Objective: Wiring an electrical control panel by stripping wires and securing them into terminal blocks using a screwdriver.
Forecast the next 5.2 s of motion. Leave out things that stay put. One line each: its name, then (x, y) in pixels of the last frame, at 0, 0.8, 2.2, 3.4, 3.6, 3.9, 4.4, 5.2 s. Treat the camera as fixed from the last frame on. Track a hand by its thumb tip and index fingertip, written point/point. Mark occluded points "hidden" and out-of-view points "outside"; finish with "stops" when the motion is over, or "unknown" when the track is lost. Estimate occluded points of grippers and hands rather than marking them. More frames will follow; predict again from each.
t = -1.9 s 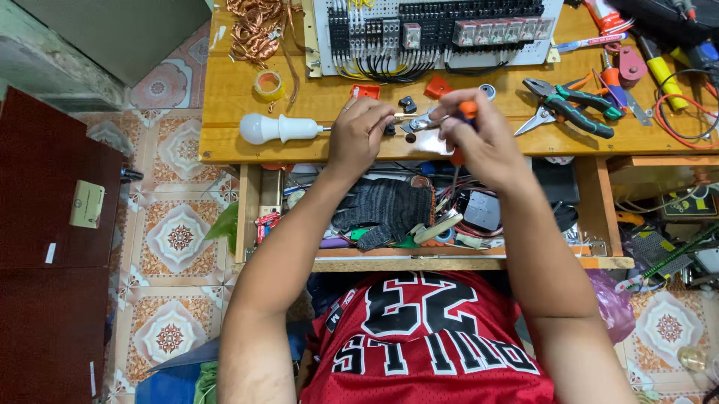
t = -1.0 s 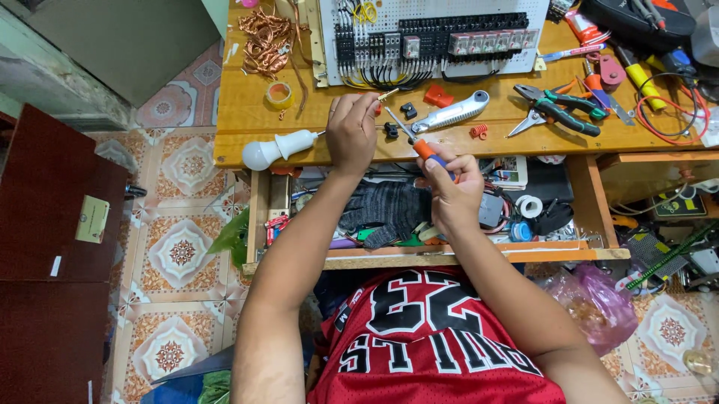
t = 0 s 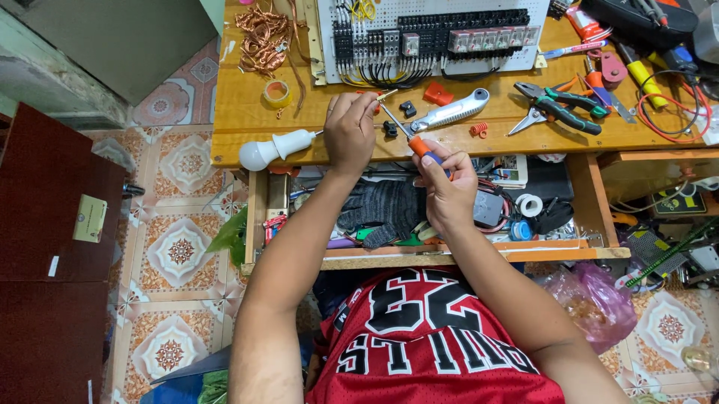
orange and blue screwdriver: (419, 146) (410, 148) (413, 159) (417, 158) (417, 156) (421, 156) (418, 146) (431, 124)
left hand: (377, 99)/(377, 93) (376, 98)/(377, 93) (391, 106)/(392, 105) (394, 107)/(396, 109) (396, 108)/(398, 111) (395, 110)/(396, 109) (385, 105)/(383, 106) (379, 88)/(382, 86)
right hand: (426, 158)/(443, 164) (427, 153)/(422, 151) (404, 167)/(414, 161) (416, 164)/(417, 162) (422, 161)/(413, 161) (417, 163)/(418, 158) (409, 151)/(420, 138) (420, 132)/(425, 117)

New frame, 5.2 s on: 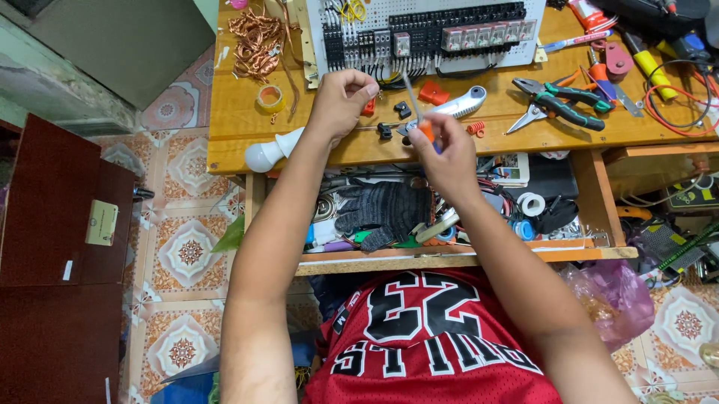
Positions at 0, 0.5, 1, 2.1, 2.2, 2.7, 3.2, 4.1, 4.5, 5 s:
orange and blue screwdriver: (426, 127) (425, 82) (430, 38) (413, 81) (414, 88) (409, 90) (413, 90) (411, 95) (407, 95) (417, 113)
white light bulb with socket and lead wires: (274, 150) (286, 153) (292, 151) hidden hidden hidden hidden (277, 171) hidden hidden
left hand: (374, 92)/(376, 90) (376, 85)/(383, 71) (374, 66)/(370, 51) (341, 34)/(344, 29) (342, 33)/(345, 29) (344, 37)/(346, 33) (347, 38)/(350, 36) (348, 48)/(355, 50) (348, 50)/(355, 49) (358, 65)/(363, 64)
right hand: (414, 135)/(420, 119) (404, 87)/(407, 85) (398, 54)/(407, 38) (407, 91)/(426, 65) (412, 97)/(422, 77) (407, 96)/(413, 78) (409, 94)/(417, 78) (402, 111)/(424, 86) (408, 100)/(409, 92) (412, 124)/(426, 113)

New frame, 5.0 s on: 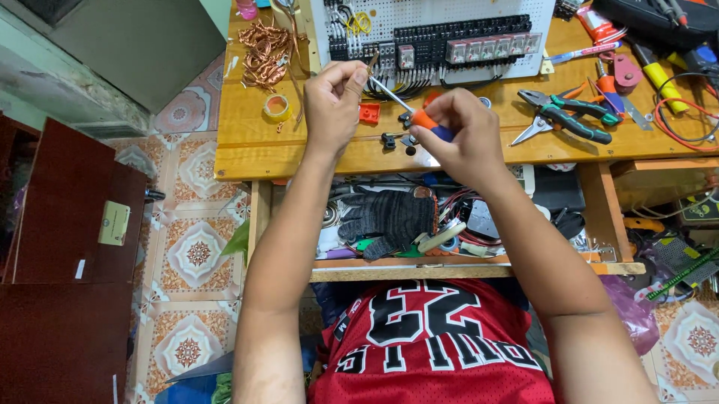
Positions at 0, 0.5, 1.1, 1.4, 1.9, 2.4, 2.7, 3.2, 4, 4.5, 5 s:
orange and blue screwdriver: (422, 119) (423, 141) (420, 149) (426, 145) (425, 147) (428, 145) (427, 146) (413, 142) (399, 137) (401, 135) (408, 139)
left hand: (365, 72)/(370, 70) (368, 114)/(372, 110) (366, 122)/(369, 119) (366, 121)/(370, 119) (366, 122)/(370, 119) (369, 123)/(372, 120) (369, 123)/(373, 121) (371, 125)/(375, 122) (375, 128)/(379, 126) stops
right hand: (417, 130)/(431, 119) (422, 149)/(428, 137) (417, 158)/(420, 149) (422, 154)/(428, 144) (421, 155)/(426, 145) (424, 154)/(434, 140) (425, 157)/(433, 138) (424, 149)/(423, 131) (408, 144)/(413, 145) (411, 139)/(415, 144) (404, 149)/(412, 135)

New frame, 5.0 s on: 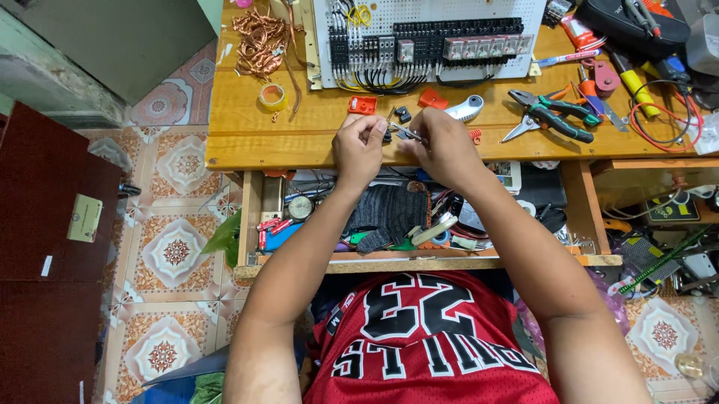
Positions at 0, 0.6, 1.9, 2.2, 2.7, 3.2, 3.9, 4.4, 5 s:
orange and blue screwdriver: (410, 134) (403, 131) (414, 129) (450, 125) (436, 123) (418, 130) (415, 132) (413, 133) (407, 146)
white light bulb with socket and lead wires: hidden hidden (314, 200) (289, 184) (284, 135) (285, 132) (287, 132) (285, 133) (279, 139)
left hand: (382, 123)/(385, 121) (382, 124)/(385, 122) (384, 123)/(387, 122) (383, 104)/(388, 112) (396, 125)/(398, 127) (399, 129)/(398, 131) (389, 134)/(402, 121) (387, 135)/(399, 123) (382, 143)/(395, 132)
right hand: (406, 144)/(415, 130) (408, 137)/(416, 139) (410, 139)/(419, 132) (434, 127)/(441, 125) (421, 139)/(422, 121) (410, 143)/(412, 135) (409, 146)/(414, 138) (409, 145)/(414, 140) (405, 156)/(408, 149)

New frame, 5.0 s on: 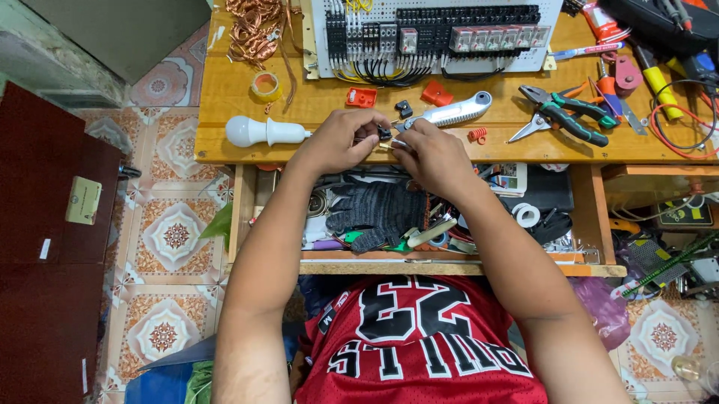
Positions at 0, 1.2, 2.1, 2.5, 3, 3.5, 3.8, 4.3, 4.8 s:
orange and blue screwdriver: (401, 144) (397, 126) (404, 126) (403, 124) (397, 126) (389, 129) (387, 132) stops
left hand: (374, 140)/(388, 129) (371, 141)/(374, 133) (382, 134)/(385, 126) (371, 129)/(381, 112) (381, 137)/(385, 112) (379, 138)/(384, 115) (374, 138)/(378, 117) (368, 127)/(369, 128) (371, 128)/(369, 127)
right hand: (398, 154)/(401, 146) (399, 139)/(387, 118) (395, 137)/(399, 131) (396, 136)/(401, 130) (396, 138)/(399, 132) (390, 138)/(389, 129) (392, 136)/(388, 133) stops

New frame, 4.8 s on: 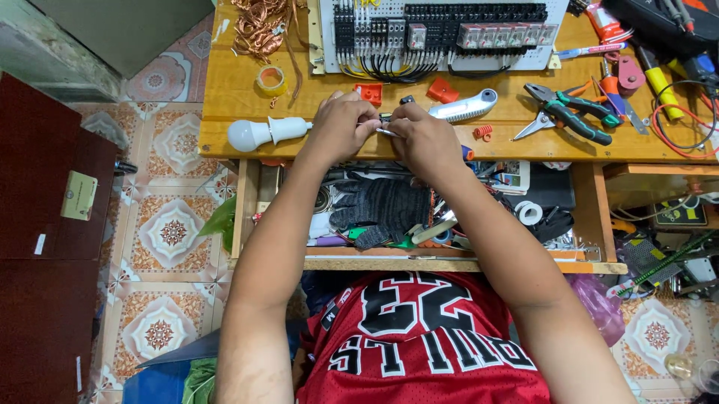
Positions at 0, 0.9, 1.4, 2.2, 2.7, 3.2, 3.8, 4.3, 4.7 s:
left hand: (376, 125)/(373, 123) (375, 119)/(373, 120) (354, 97)/(365, 74) (367, 113)/(376, 86) (368, 129)/(365, 123) (373, 126)/(370, 121) stops
right hand: (393, 133)/(393, 134) (394, 137)/(391, 133) (397, 133)/(393, 127) (394, 132)/(388, 130) (395, 134)/(388, 128) (388, 128)/(386, 113) (390, 127)/(392, 122) stops

